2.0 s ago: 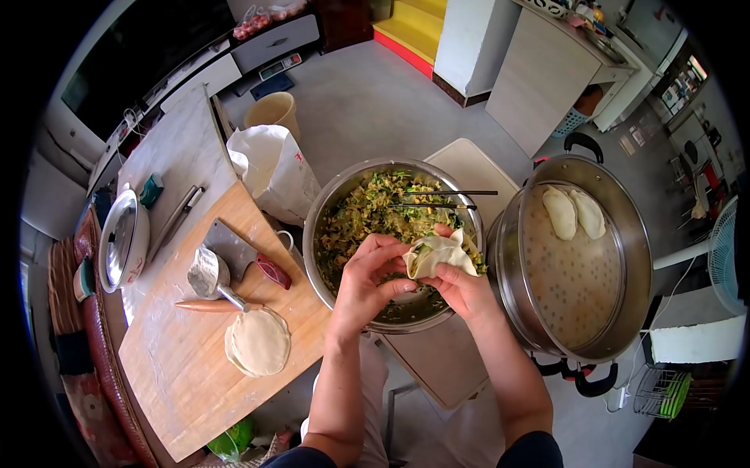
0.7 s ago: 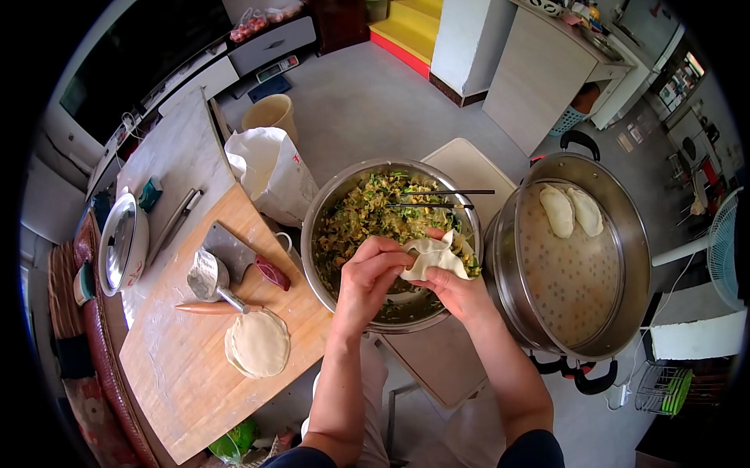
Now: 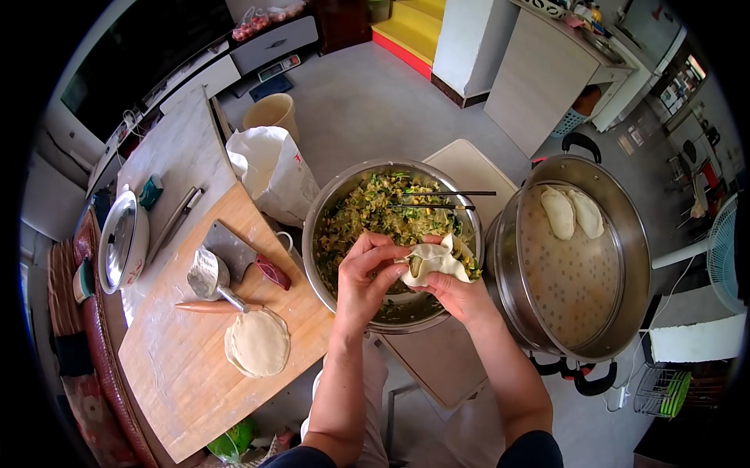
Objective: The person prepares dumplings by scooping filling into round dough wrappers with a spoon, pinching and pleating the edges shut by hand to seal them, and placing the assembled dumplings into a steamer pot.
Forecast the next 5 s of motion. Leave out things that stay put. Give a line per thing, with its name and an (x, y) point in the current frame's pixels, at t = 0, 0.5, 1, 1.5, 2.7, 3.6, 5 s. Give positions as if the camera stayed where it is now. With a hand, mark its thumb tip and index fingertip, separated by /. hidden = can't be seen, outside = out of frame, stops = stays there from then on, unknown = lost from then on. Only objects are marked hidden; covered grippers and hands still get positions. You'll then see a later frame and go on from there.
left hand: (408, 270)/(406, 252) (424, 281)/(411, 250) (422, 275)/(418, 259) (409, 269)/(396, 241) (406, 266)/(415, 261) (406, 263)/(400, 245) (412, 267)/(415, 254)

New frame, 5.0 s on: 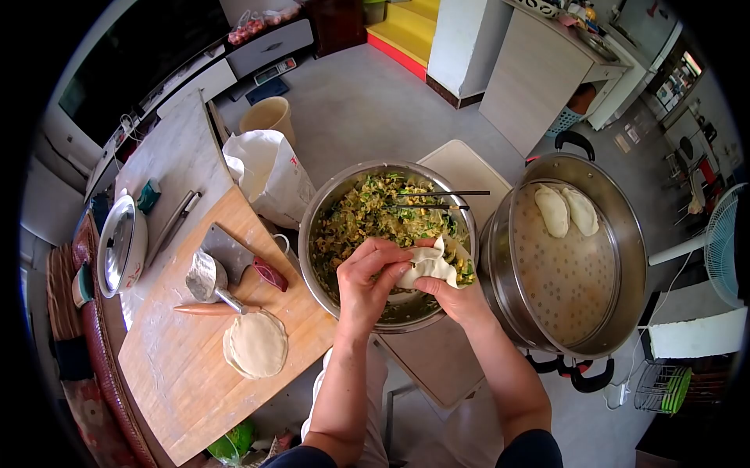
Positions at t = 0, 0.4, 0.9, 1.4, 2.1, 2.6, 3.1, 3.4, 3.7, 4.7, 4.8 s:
vegetable-filled dumpling: (432, 264) (434, 262) (435, 264) (431, 270) (374, 257) (371, 259) (357, 249) (366, 252) (380, 253) (396, 264) (407, 271)
left hand: (406, 267)/(409, 254) (412, 268)/(410, 255) (410, 264)/(407, 254) (347, 245)/(362, 220) (321, 243)/(381, 225) (325, 242)/(382, 224) (312, 246)/(359, 209) (324, 265)/(361, 216) (340, 273)/(369, 214) (407, 292)/(391, 220) (411, 310)/(399, 226)
right hand: (420, 283)/(422, 242) (419, 278)/(424, 241) (419, 280)/(423, 241) (425, 296)/(423, 245) (361, 273)/(362, 244) (364, 284)/(355, 224) (399, 288)/(415, 258) (401, 293)/(414, 279) (423, 283)/(431, 275) (409, 292)/(408, 250) (421, 296)/(417, 252)

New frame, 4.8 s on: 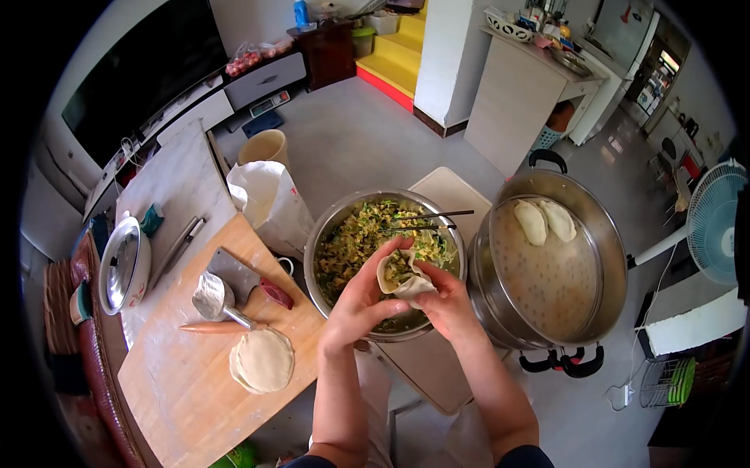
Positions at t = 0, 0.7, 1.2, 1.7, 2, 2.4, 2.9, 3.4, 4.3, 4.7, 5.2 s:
vegetable-filled dumpling: (404, 276) (427, 287) (421, 291) (417, 292) (415, 292) (422, 295) (426, 294) (424, 298) (429, 301) (430, 300) (424, 295)
left hand: (410, 304)/(396, 237) (423, 318)/(417, 271) (400, 288)/(395, 268) (430, 316)/(425, 264) (424, 304)/(423, 271) (420, 300)/(420, 276) (418, 302)/(416, 279) (419, 302)/(420, 283) (427, 302)/(425, 288) (438, 308)/(432, 273) (392, 295)/(398, 278)
right hand: (417, 298)/(412, 262) (438, 307)/(433, 271) (434, 310)/(429, 274) (435, 309)/(431, 277) (434, 305)/(430, 276) (436, 308)/(432, 281) (428, 313)/(429, 275) (431, 313)/(426, 280) (430, 310)/(425, 282) (430, 309)/(424, 281) (448, 307)/(431, 276)

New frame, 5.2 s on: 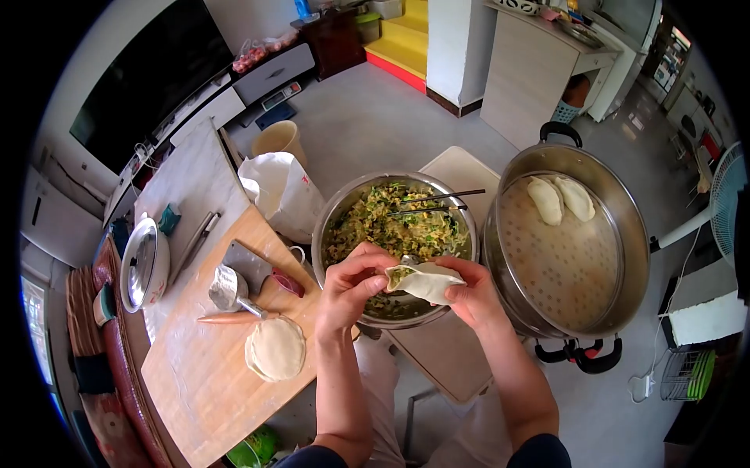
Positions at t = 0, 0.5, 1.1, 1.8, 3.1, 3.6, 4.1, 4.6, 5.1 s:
vegetable-filled dumpling: (424, 281) (428, 282) (434, 279) (432, 283) (436, 280) (438, 278) (436, 278) (434, 279) (400, 281)
left hand: (388, 282)/(395, 263) (403, 274)/(399, 268) (414, 290)/(408, 273) (410, 277)/(402, 255) (414, 277)/(408, 264) (418, 280)/(411, 267) (415, 275)/(412, 262) (421, 278)/(413, 262) (388, 296)/(396, 240)
right hand: (450, 293)/(435, 260) (445, 295)/(435, 260) (452, 290)/(442, 256) (448, 298)/(438, 263) (444, 294)/(440, 262) (443, 293)/(441, 259) (441, 293)/(439, 261) (440, 293)/(436, 262) (405, 314)/(405, 251)

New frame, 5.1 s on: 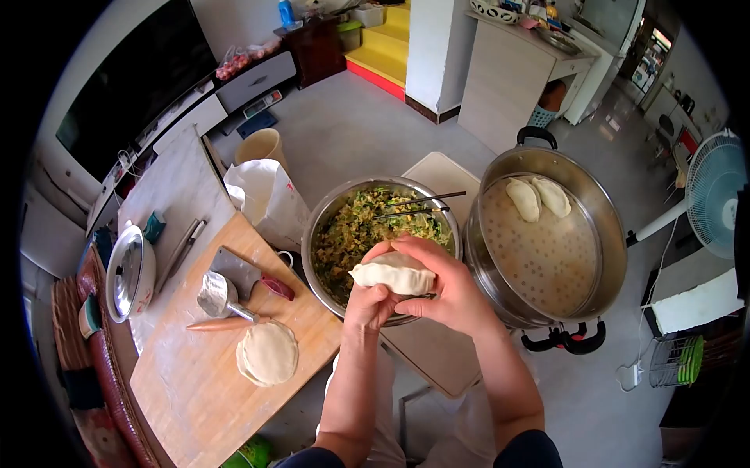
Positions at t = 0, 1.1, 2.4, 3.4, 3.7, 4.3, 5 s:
vegetable-filled dumpling: (394, 275) (359, 307) (480, 446) (490, 437) (497, 443) (467, 417) (443, 421)
left hand: (382, 289)/(386, 239) (358, 318)/(369, 264) outside/(480, 409) (472, 426)/(485, 395) (489, 437)/(503, 417) (416, 452)/(469, 354) (394, 430)/(447, 369)
right hand: (400, 305)/(398, 246) (390, 311)/(392, 295) (520, 430)/(490, 367) (486, 454)/(505, 391) (492, 459)/(515, 386) (546, 402)/(487, 373) (490, 409)/(486, 388)

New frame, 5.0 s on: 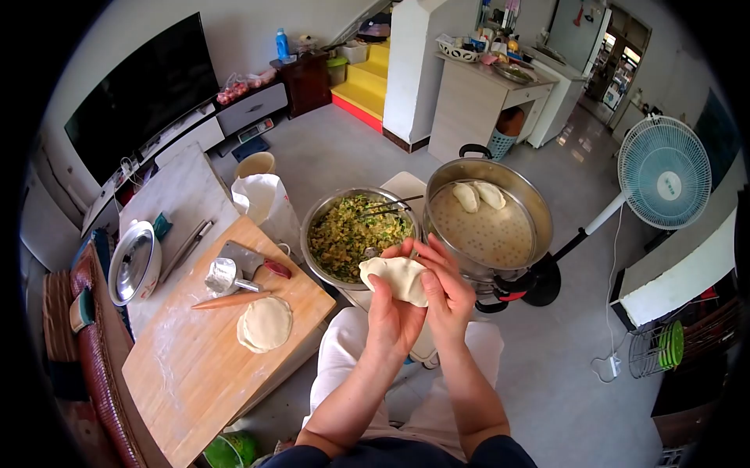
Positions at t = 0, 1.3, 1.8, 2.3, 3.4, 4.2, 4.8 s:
vegetable-filled dumpling: (396, 280) (395, 259) (396, 247) (392, 246) (371, 242) (374, 238) (438, 240)
left hand: (367, 279)/(395, 247) (382, 260)/(402, 233) (389, 251)/(406, 231) (385, 248)/(404, 231) (337, 244)/(370, 220) (351, 235)/(361, 217) (440, 240)/(435, 220)
right hand: (424, 273)/(418, 256) (405, 249)/(406, 236) (400, 236)/(396, 222) (393, 234)/(387, 218) (394, 241)/(396, 232) (388, 261)/(414, 205) (435, 256)/(429, 231)

